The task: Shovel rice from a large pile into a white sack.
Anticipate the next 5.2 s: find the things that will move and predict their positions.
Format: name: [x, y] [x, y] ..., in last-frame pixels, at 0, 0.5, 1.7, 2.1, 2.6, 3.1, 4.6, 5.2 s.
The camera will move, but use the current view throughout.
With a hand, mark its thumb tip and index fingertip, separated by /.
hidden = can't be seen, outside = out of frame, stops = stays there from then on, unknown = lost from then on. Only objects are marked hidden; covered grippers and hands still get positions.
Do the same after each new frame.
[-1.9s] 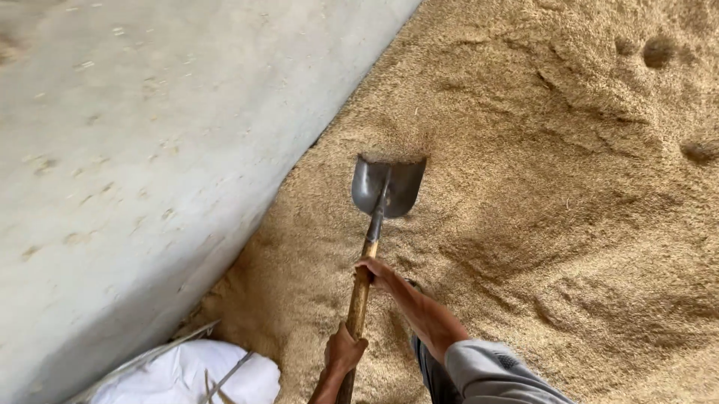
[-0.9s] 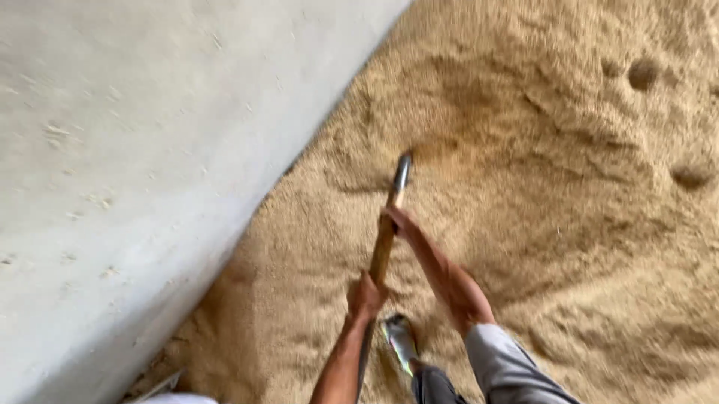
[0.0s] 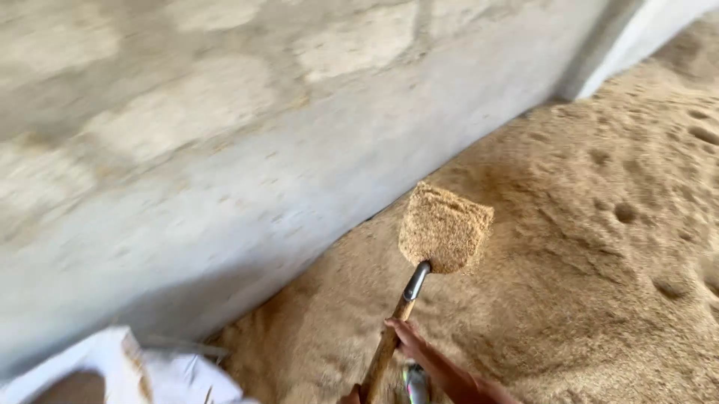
metal shovel with wooden handle: [402, 311] [301, 368] outside outside outside outside outside outside
left hand: [372, 383]/[356, 364] outside outside outside outside outside outside outside
right hand: [384, 322]/[384, 324] [286, 382]/[289, 381] outside outside outside outside outside outside

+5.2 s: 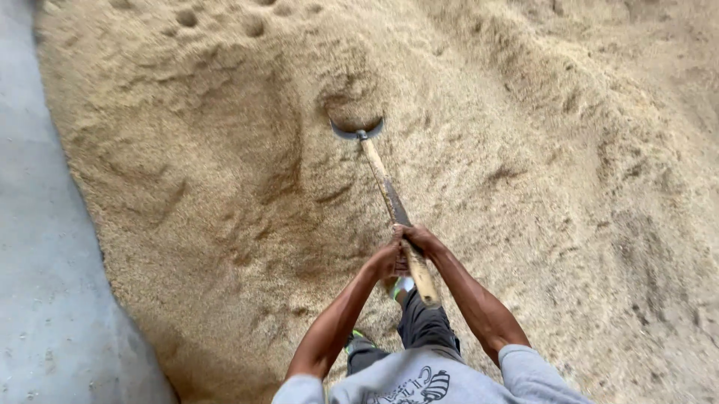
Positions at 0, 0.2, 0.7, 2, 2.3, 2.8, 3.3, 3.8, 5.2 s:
metal shovel with wooden handle: [382, 180] [395, 182] [407, 178] [470, 234] [428, 181] [408, 157] [407, 168] [376, 219] outside
left hand: [400, 226]/[411, 247] [428, 227]/[438, 250] [431, 209]/[435, 218] [493, 238]/[494, 246] [443, 185]/[445, 188] [425, 161]/[426, 165] [426, 168]/[426, 171] [392, 202]/[395, 207] outside
right hand: [394, 227]/[395, 237] [415, 236]/[412, 241] [452, 255]/[457, 260] [515, 294]/[525, 288] [454, 229]/[460, 235] [434, 201]/[446, 198] [462, 210]/[467, 199] [464, 216]/[460, 205] outside

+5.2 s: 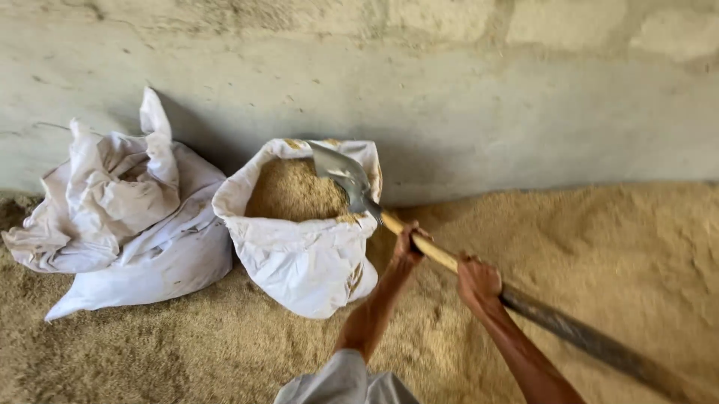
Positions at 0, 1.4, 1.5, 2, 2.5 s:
metal shovel with wooden handle: [425, 245] [478, 371] [477, 375] outside outside
left hand: [418, 222]/[418, 225] [493, 364]/[486, 366] [491, 385]/[484, 385] outside outside
right hand: [467, 267]/[469, 256] outside outside outside outside

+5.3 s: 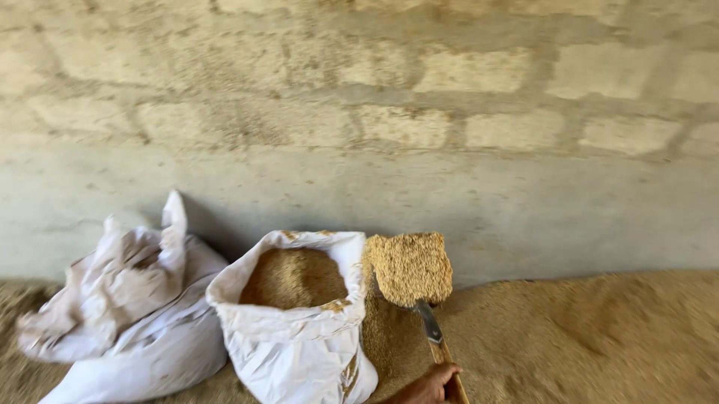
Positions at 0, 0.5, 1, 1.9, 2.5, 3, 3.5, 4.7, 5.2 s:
metal shovel with wooden handle: [439, 352] [390, 282] [373, 272] [411, 277] outside outside [474, 359] [436, 308] [354, 262]
left hand: [464, 367]/[461, 374] [412, 286]/[411, 291] [388, 267]/[387, 272] [419, 263]/[419, 268] outside outside [478, 375]/[471, 376] [455, 311]/[452, 316] [366, 248]/[369, 254]

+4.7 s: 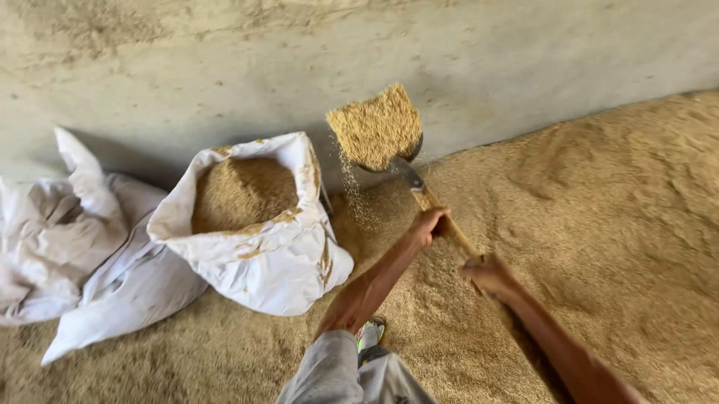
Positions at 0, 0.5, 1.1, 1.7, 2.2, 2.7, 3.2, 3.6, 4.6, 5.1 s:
metal shovel with wooden handle: [433, 210] [351, 186] [315, 127] [327, 142] [283, 100] [315, 166] [352, 138] [437, 256] [518, 313] [585, 309]
left hand: [449, 208]/[446, 214] [359, 171]/[362, 176] [305, 113]/[310, 117] [316, 131]/[322, 130] [271, 92]/[277, 94] [297, 161]/[305, 158] [340, 125]/[349, 130] [441, 241]/[441, 245] [518, 331]/[506, 329] [593, 319]/[583, 324]
right hand: [459, 273]/[473, 262] [397, 209]/[404, 196] [365, 112]/[368, 110] [369, 121]/[362, 113] [314, 84]/[315, 76] [342, 134]/[333, 130] [407, 140]/[405, 128] [448, 291]/[452, 292] unknown

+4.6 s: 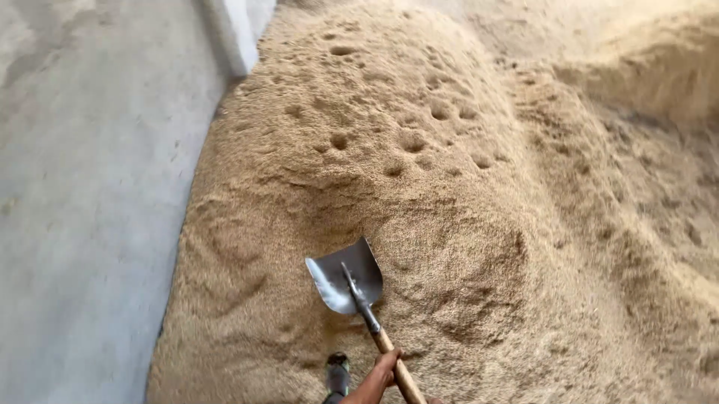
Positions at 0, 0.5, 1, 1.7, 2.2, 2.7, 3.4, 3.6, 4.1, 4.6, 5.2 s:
metal shovel with wooden handle: [384, 343] [386, 277] [383, 237] [383, 209] [386, 207] [363, 246] [285, 381] outside outside outside outside
left hand: [403, 352]/[399, 361] [395, 275]/[398, 282] [394, 243]/[393, 250] [392, 209]/[392, 213] [398, 208]/[396, 212] [374, 241]/[374, 246] [275, 362]/[279, 364] outside outside outside outside

